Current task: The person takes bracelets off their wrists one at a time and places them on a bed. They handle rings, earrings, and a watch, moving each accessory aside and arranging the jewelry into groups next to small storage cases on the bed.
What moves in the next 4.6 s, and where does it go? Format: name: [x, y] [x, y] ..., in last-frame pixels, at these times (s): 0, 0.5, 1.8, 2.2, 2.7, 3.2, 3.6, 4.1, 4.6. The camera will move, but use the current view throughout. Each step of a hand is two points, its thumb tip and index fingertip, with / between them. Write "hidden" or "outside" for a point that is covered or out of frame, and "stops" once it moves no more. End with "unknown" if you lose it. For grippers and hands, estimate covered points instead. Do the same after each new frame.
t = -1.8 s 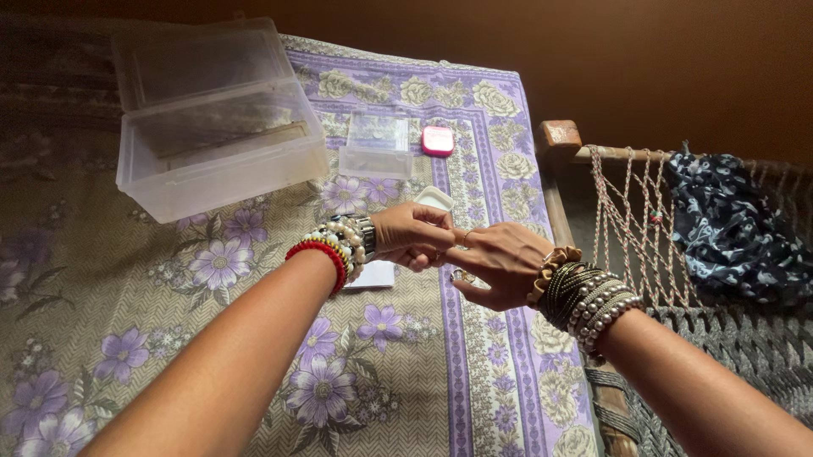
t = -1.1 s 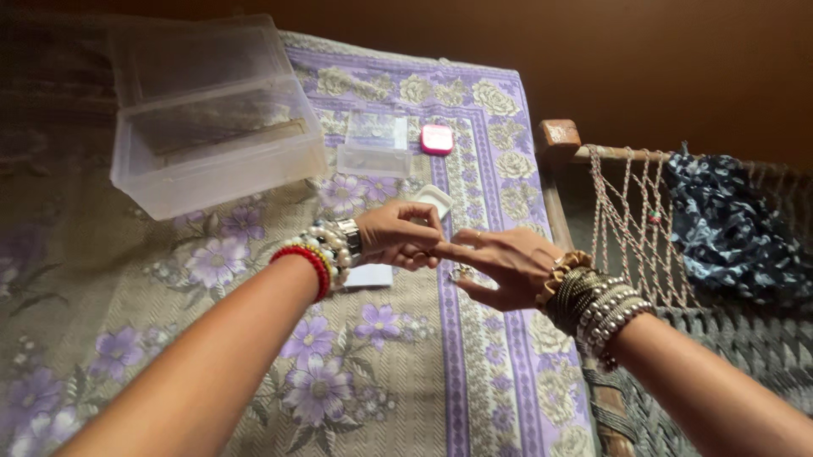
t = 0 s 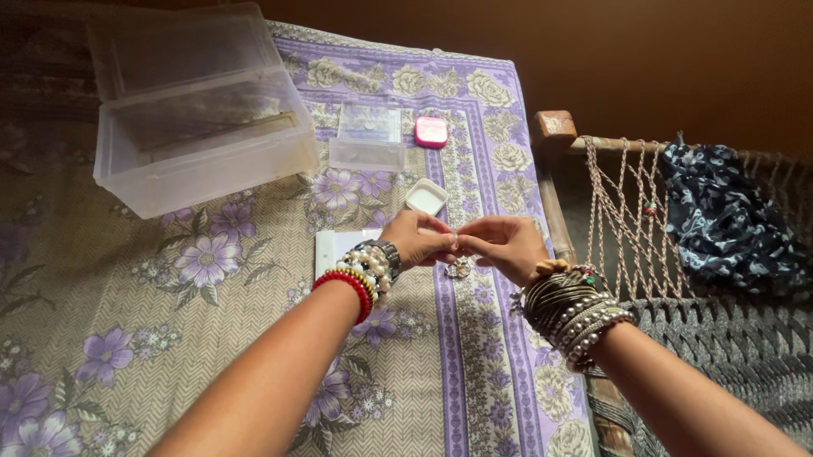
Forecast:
small silver ring: [455, 241] [449, 257] hidden hidden hidden hidden hidden hidden hidden
thin metal ring: hidden hidden hidden hidden [474, 263] [463, 264] [453, 262] stops
left hand: [455, 238]/[448, 233] [443, 253]/[443, 250] [432, 271]/[447, 238] [439, 258]/[451, 223] [466, 282]/[478, 262] [453, 282]/[454, 265] [444, 278]/[442, 260] [441, 265]/[448, 247] [447, 269]/[442, 253]
right hand: [461, 239]/[457, 234] [473, 254]/[472, 253] [478, 286]/[481, 285] [478, 288]/[484, 289] [465, 289]/[462, 285] [467, 294]/[463, 291] [455, 293]/[460, 289] [466, 294]/[463, 287] [496, 285]/[494, 274]

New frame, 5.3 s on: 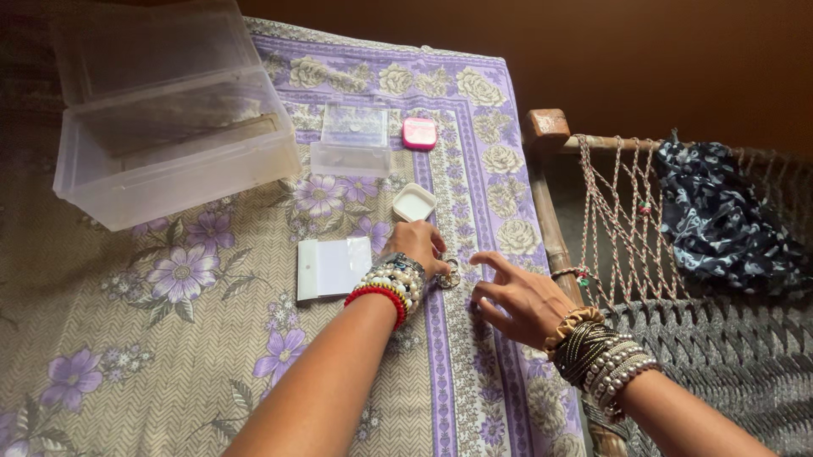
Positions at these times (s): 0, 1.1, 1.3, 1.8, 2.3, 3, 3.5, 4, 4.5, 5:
silver charm bracelet: hidden hidden hidden [534, 290] [526, 280] [505, 249] [480, 245] [472, 236] [456, 235] [469, 263]
left hand: [448, 271]/[440, 252] [416, 263]/[400, 259] [475, 276]/[454, 279] [535, 289]/[525, 273] [518, 281]/[501, 271] [492, 254]/[476, 249] [480, 255]/[471, 242] [465, 240]/[460, 237] [454, 244]/[445, 236] [440, 280]/[430, 243]
right hand: [481, 302]/[485, 299] [463, 264]/[473, 237] [464, 249]/[490, 217] [471, 239]/[469, 235] [474, 229]/[470, 227] [461, 205]/[452, 207] [454, 227]/[443, 229] [462, 223]/[446, 221] [443, 235]/[424, 225] [446, 284]/[438, 281]

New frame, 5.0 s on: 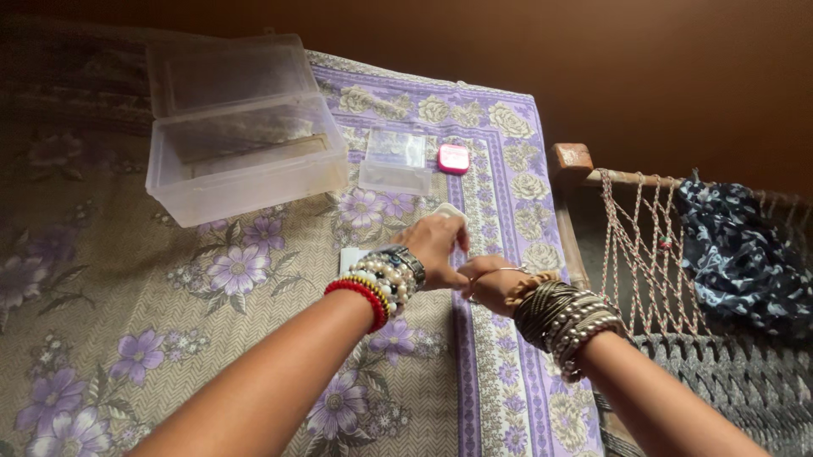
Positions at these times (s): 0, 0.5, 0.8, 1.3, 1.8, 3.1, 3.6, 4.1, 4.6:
silver charm bracelet: [493, 272] [509, 271] [502, 263] [496, 261] hidden [484, 239] [464, 257] [472, 273] [473, 263]
left hand: [464, 285]/[456, 251] [511, 268]/[523, 254] [505, 264]/[519, 264] [485, 255]/[505, 253] [469, 260]/[479, 260] [457, 250]/[452, 237] [463, 244]/[464, 257] [468, 254]/[466, 267] [462, 250]/[468, 271]
right hand: [469, 291]/[461, 288] [476, 280]/[461, 265] [488, 298]/[486, 295] [474, 289]/[461, 288] [455, 292]/[452, 300] [472, 267]/[495, 229] [471, 281]/[480, 215] [470, 292]/[482, 246] [482, 264]/[478, 235]

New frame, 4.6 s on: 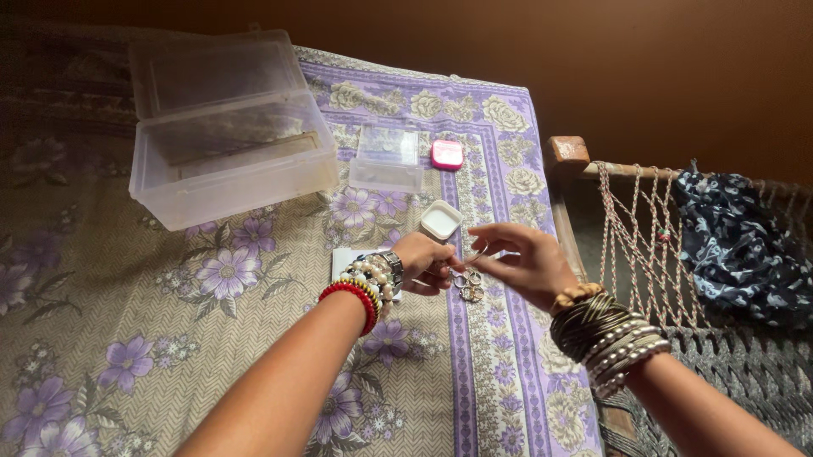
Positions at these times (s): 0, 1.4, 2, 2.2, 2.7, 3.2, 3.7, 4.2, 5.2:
silver charm bracelet: [465, 263] [497, 237] [505, 243] stops
golden brown scrunchie: hidden hidden hidden hidden hidden [536, 286] [533, 288] [486, 252] [413, 266]
left hand: [454, 249]/[460, 270] [450, 248]/[450, 256] [448, 248]/[447, 254] [448, 250]/[447, 256] [483, 261]/[475, 259] [512, 307]/[512, 296] [514, 307]/[498, 296] [464, 248]/[448, 246] [439, 243]/[424, 240]
right hand: [473, 263]/[470, 234] [524, 231]/[522, 231] [530, 243]/[529, 242] [536, 242]/[545, 237] [481, 240]/[489, 240] [493, 250]/[494, 256] [502, 252]/[499, 257] [466, 259]/[462, 255] [435, 286]/[421, 301]

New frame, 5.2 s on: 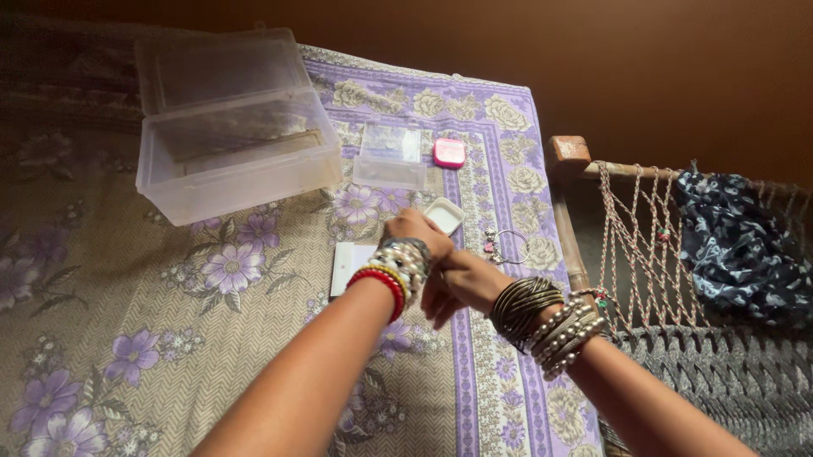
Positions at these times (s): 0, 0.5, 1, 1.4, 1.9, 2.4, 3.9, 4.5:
golden brown scrunchie: [419, 260] [390, 266] [450, 249] [485, 223] [496, 200] [490, 207] stops
left hand: [444, 238]/[430, 235] [400, 234]/[414, 239] [446, 250]/[438, 232] [468, 231]/[462, 214] [472, 227]/[468, 222] [467, 236]/[467, 229] [489, 276]/[477, 262] [490, 254]/[470, 256]
right hand: [441, 280]/[426, 295] [485, 208]/[474, 200] [465, 251]/[464, 247] [504, 232]/[510, 230] [515, 210]/[514, 214] [517, 223]/[517, 219] [461, 274]/[454, 257] [443, 276]/[449, 283]

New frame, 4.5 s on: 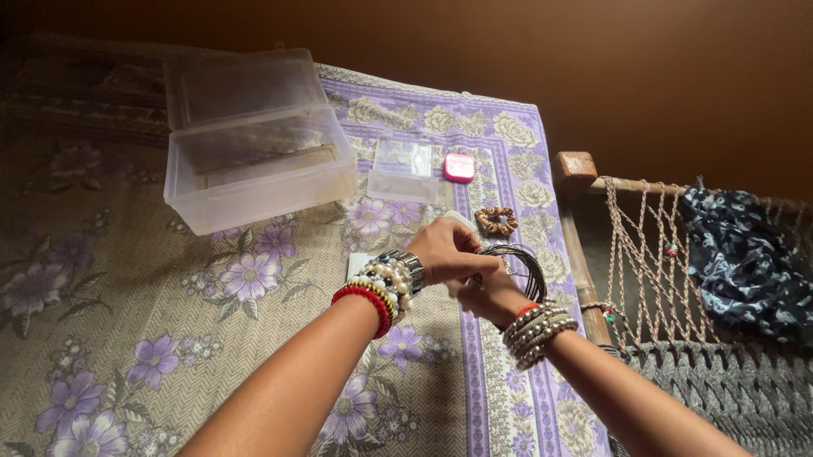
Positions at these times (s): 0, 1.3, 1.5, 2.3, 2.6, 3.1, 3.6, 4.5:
bunch of dark metal bangles: [511, 273] [470, 237] [461, 234] [531, 273] [546, 291] [542, 295] [523, 306] [523, 306]
left hand: [495, 265]/[474, 266] [450, 239]/[449, 232] [444, 239]/[442, 234] [487, 273]/[476, 275] [475, 283]/[467, 282] [469, 296]/[464, 293] [515, 303]/[504, 292] [532, 302]/[527, 296]
right hand: [448, 286]/[454, 292] [444, 302]/[457, 304] [463, 290]/[474, 291] [536, 282]/[529, 284] [548, 297]/[542, 298] [545, 299]/[547, 289] [534, 247]/[540, 252] [505, 224]/[497, 227]

